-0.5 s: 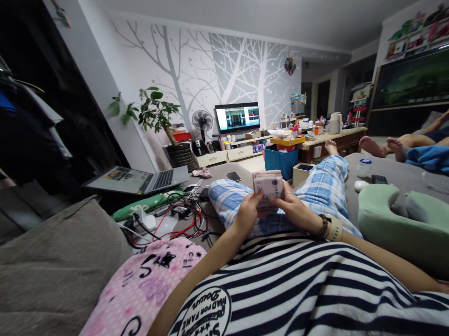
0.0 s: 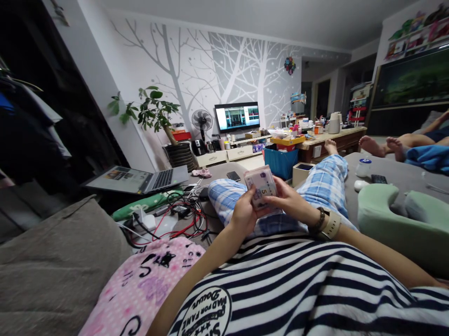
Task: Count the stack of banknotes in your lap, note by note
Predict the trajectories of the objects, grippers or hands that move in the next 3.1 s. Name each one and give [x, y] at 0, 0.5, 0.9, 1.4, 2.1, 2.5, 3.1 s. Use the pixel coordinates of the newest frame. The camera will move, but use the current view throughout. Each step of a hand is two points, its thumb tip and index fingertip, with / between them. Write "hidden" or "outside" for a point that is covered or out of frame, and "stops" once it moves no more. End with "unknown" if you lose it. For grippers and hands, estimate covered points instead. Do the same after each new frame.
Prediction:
stack of purple banknotes: [262, 189] [257, 201] [255, 206] stops
left hand: [256, 187]/[265, 187] [256, 189]/[265, 181] [252, 199]/[262, 184] [248, 199]/[255, 184] [253, 198]/[258, 189] stops
right hand: [263, 198]/[262, 178] [257, 199]/[252, 194] [257, 204]/[260, 197] [261, 230]/[258, 220] [262, 231]/[262, 219] stops

